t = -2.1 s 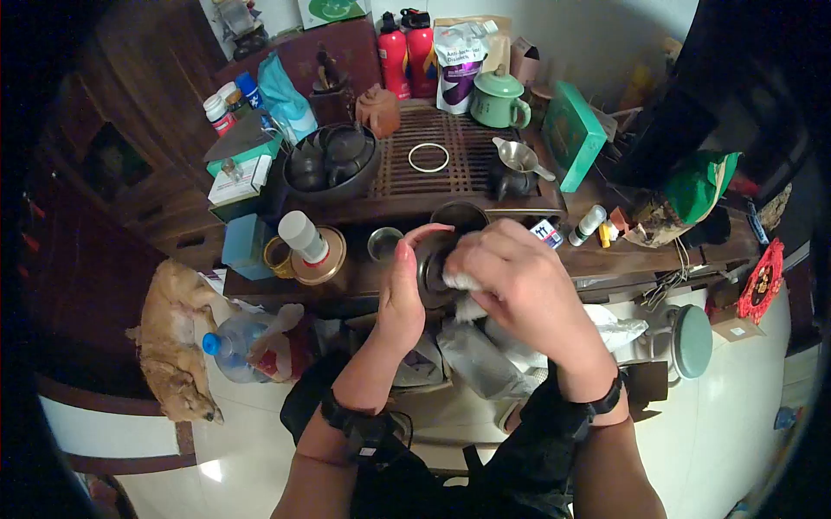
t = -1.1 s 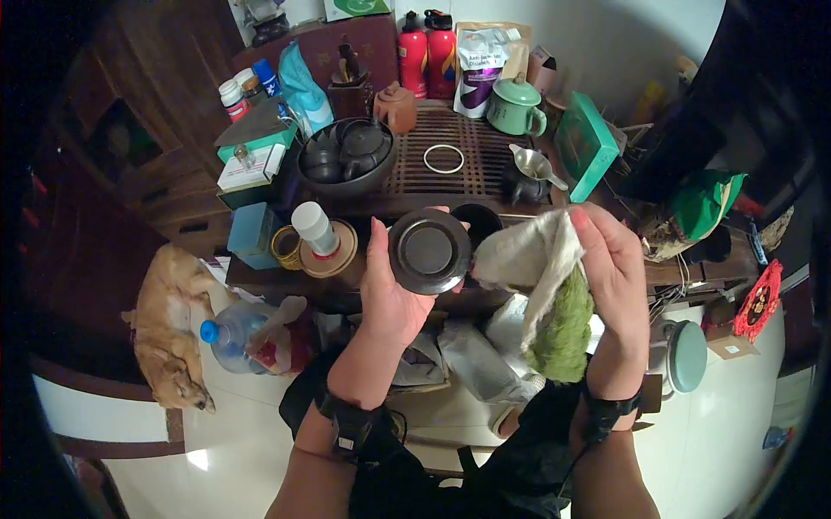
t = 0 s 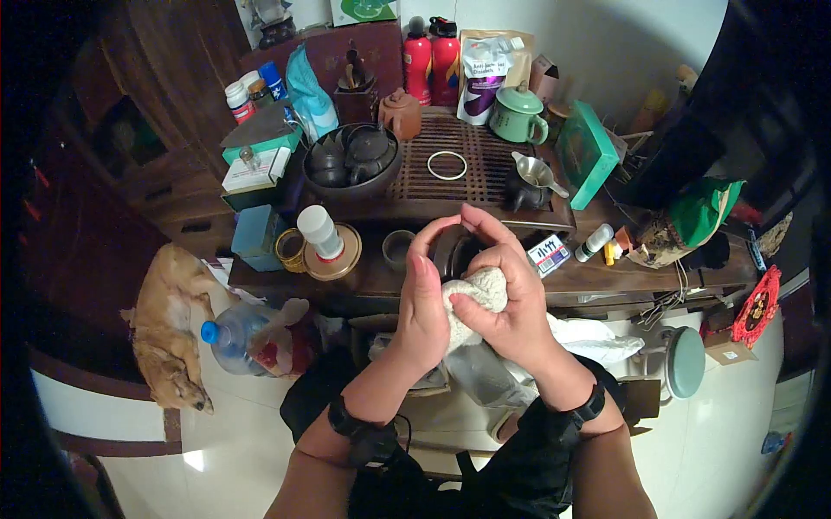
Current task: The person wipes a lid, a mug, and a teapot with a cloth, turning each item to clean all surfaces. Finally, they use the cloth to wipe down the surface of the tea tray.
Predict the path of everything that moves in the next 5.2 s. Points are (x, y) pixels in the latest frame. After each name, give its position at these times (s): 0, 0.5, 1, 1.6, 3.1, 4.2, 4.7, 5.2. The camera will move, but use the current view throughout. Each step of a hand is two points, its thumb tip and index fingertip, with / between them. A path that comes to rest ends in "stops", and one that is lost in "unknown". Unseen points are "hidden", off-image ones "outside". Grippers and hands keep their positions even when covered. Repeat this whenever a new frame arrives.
dark round mug lid: (454, 259) (496, 283) (506, 288) (483, 277) (517, 313) (465, 249) (474, 242) (496, 229)
white and green cloth: (475, 302) (514, 291) (520, 298) (514, 284) (531, 333) (494, 281) (490, 277) (512, 262)
left hand: (413, 256)/(454, 221) (502, 309)/(488, 238) (514, 318)/(503, 246) (508, 316)/(487, 236) (512, 368)/(515, 287) (409, 238)/(453, 210) (429, 237)/(474, 219) (382, 222)/(407, 206)
right hand: (451, 297)/(472, 274) (504, 238)/(501, 226) (520, 243)/(504, 223) (503, 259)/(518, 238) (524, 276)/(491, 244) (476, 291)/(491, 217) (474, 276)/(491, 225) (499, 248)/(516, 210)

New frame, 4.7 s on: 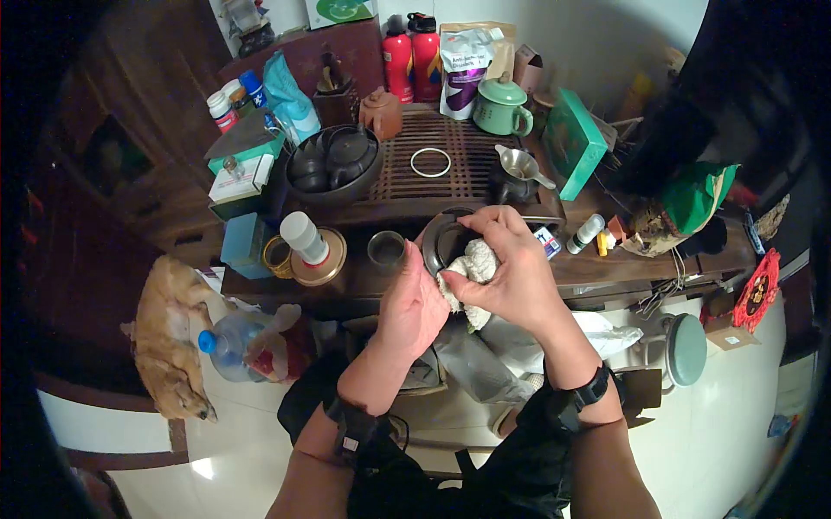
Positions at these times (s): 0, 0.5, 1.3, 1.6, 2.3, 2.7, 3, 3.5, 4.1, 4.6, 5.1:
dark round mug lid: (451, 241) (477, 226) (455, 227) (462, 230) stops
white and green cloth: (471, 276) (497, 259) (482, 263) (535, 256) (545, 271) (514, 226) (468, 211) (473, 207) (519, 233) (481, 240) (484, 250)
left hand: (406, 239)/(453, 217) (360, 225)/(388, 207) (406, 240)/(415, 228) (438, 272)/(433, 259) (430, 266)/(431, 269) (457, 272)/(423, 233) (469, 267)/(440, 210) (475, 274)/(453, 218) (471, 278)/(447, 219) (471, 274)/(442, 218) (467, 270)/(441, 217)
right hand: (455, 276)/(470, 222) (482, 245)/(498, 205) (465, 241)/(473, 213) (525, 225)/(528, 210) (530, 230)/(544, 231) (511, 227)/(525, 189) (464, 244)/(459, 216) (473, 251)/(464, 225) (527, 217)/(528, 195) (495, 260)/(481, 231) (503, 250)/(487, 228)

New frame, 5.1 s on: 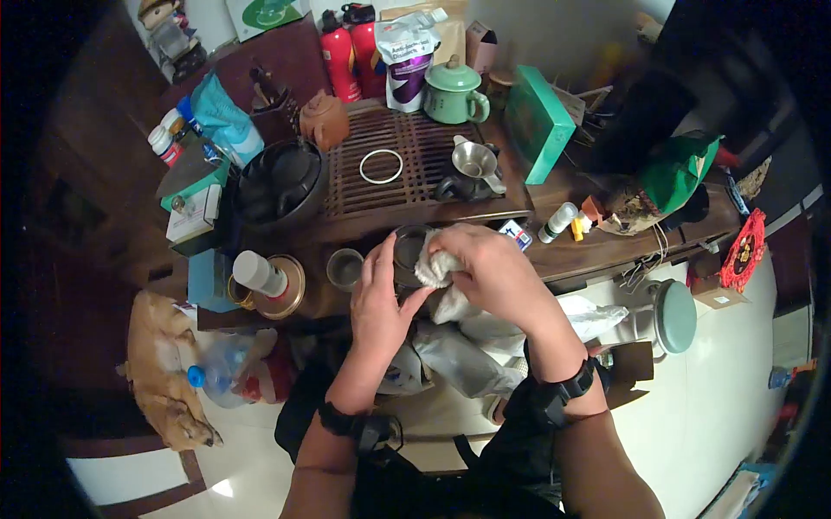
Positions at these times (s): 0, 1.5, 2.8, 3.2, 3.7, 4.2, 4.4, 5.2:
white and green cloth: (440, 272) (465, 306) (467, 306) (469, 308) (472, 314) (472, 317) (468, 318) (484, 359)
small white bottle: (557, 222) (557, 222) (561, 225) (612, 231) stops
small labeled plastic box: (514, 236) (514, 236) (514, 236) (514, 236) (514, 236) (472, 238) (460, 238) (471, 238)
left hand: (428, 288)/(393, 236) (427, 285)/(370, 231) (459, 329)/(473, 283) (460, 331)/(475, 285) (463, 337)/(478, 292) (463, 341)/(480, 295) (461, 342)/(477, 295) (478, 371)/(501, 353)
right hand: (462, 268)/(441, 248) (439, 304)/(449, 281) (560, 224)/(571, 200) (608, 230)/(623, 214) (538, 257)/(554, 238) (474, 253)/(503, 232) (464, 250)/(493, 238) (429, 300)/(429, 231)

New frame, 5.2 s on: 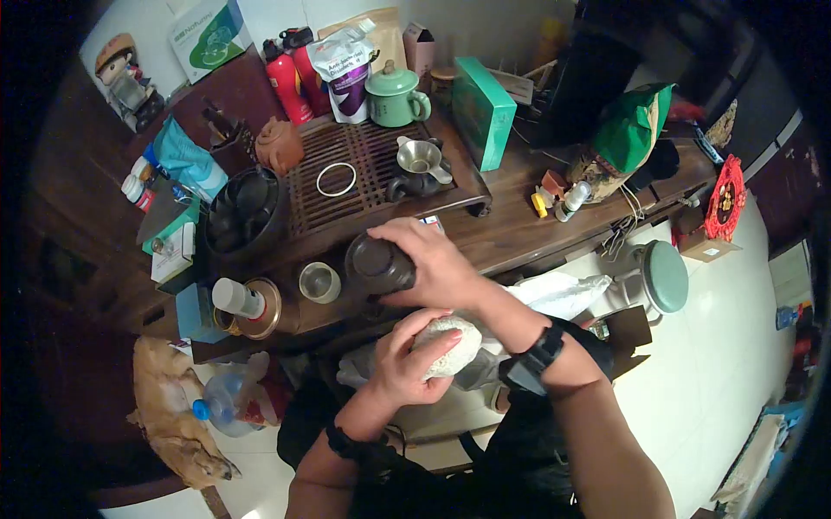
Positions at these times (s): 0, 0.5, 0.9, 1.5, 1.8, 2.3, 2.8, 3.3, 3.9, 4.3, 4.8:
dark round mug lid: (375, 259) (542, 161) (519, 148) stops
white and green cloth: (449, 345) (465, 343) (456, 335) (449, 333) (452, 332) (444, 334) (467, 335) (462, 332) (454, 330) (425, 302) (405, 275)
dark ceramic mug: (380, 275) (529, 187) (507, 169) (505, 166) (513, 164) stops
metal tea strainer with dark stand: (418, 166) (418, 166) (418, 166) (418, 166) (418, 166) (420, 163) (522, 184) (518, 205) stops
left hand: (448, 358)/(461, 335) (463, 353)/(480, 331) (454, 351)/(469, 323) (448, 350)/(462, 319) (448, 350)/(464, 319) (441, 350)/(454, 319) (461, 353)/(479, 322) (457, 351)/(474, 320) (450, 351)/(467, 317) (431, 325)/(410, 274) (396, 286)/(374, 243)
right hand: (391, 297)/(377, 230) (524, 183)/(556, 146) (502, 164)/(541, 137) (496, 164)/(538, 138) (433, 177)/(475, 123) (411, 190)/(442, 138) (509, 209)/(544, 166) (510, 228)/(535, 186) (507, 236)/(540, 185) (455, 297)/(451, 235) (405, 251)/(397, 234)

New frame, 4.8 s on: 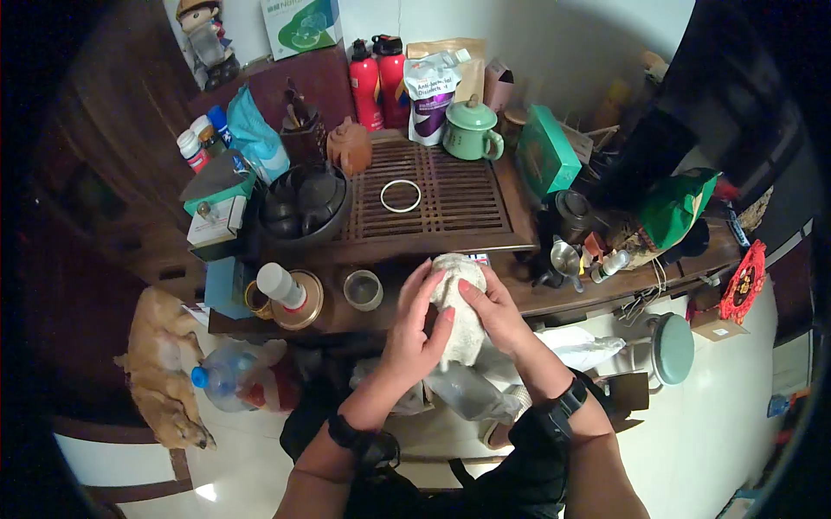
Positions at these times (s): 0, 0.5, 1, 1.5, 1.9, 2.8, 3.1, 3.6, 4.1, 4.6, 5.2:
white and green cloth: (458, 305) (504, 268) (533, 255) (530, 256) (529, 254) (514, 241) (503, 276) (459, 278) (488, 299) (495, 300) (476, 298)
green ceramic mug: (470, 140) (470, 140) (469, 138) (474, 178) (466, 178) stops
green ceramic lid with knob: (471, 114) (471, 114) (471, 114) (471, 151) (477, 160) (421, 213) (425, 264) (422, 271) (457, 296) (471, 293) (451, 303)
left hand: (450, 314)/(440, 271) (474, 206)/(472, 189) (503, 136)/(500, 144) (454, 169)/(455, 195) (472, 149)/(457, 135) (406, 201)/(438, 186) (404, 256)/(406, 242) (424, 291)/(415, 275) (478, 320)/(452, 271) (442, 295)/(457, 285) (418, 288)/(435, 285)
right hand: (463, 283)/(456, 265) (522, 231)/(498, 231) (554, 222)/(532, 220) (551, 220)/(528, 218) (552, 220)/(528, 218) (524, 231)/(534, 205) (523, 239)/(531, 222) (440, 318)/(464, 256) (485, 254)/(478, 237) (506, 253)/(499, 235) (476, 292)/(495, 258)

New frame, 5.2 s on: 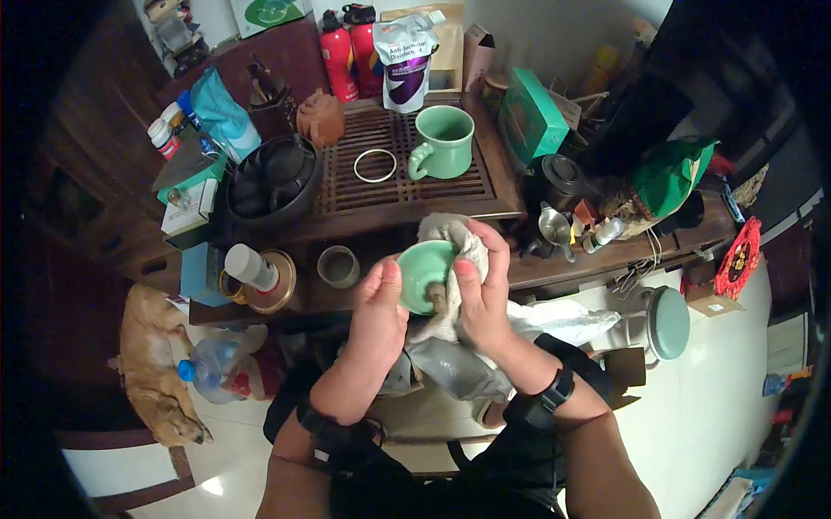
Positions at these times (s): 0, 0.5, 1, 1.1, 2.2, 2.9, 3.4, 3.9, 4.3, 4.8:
white and green cloth: (454, 270) (452, 298) (476, 281) (472, 281) (488, 284) (460, 308) (459, 305) (447, 301) (506, 232) (481, 231)
green ceramic lid with knob: (427, 276) (429, 299) (447, 268) (440, 282) (462, 267) (441, 317) (440, 311) (421, 280) (393, 257) (391, 250)
left hand: (391, 261)/(410, 256) (415, 270)/(426, 268) (418, 271)/(435, 257) (422, 276)/(434, 266) (420, 282)/(440, 271) (433, 285)/(438, 291) (429, 279)/(438, 293) (367, 261)/(411, 252) (327, 253)/(367, 233) (334, 246)/(378, 225)
right hand: (454, 263)/(474, 224) (439, 250)/(438, 238) (481, 227)/(472, 212) (458, 246)/(456, 226) (507, 210)/(477, 216) (437, 254)/(438, 255) (443, 258)/(441, 245) (462, 242)/(456, 228) (553, 192)/(524, 175) (497, 240)/(528, 159)

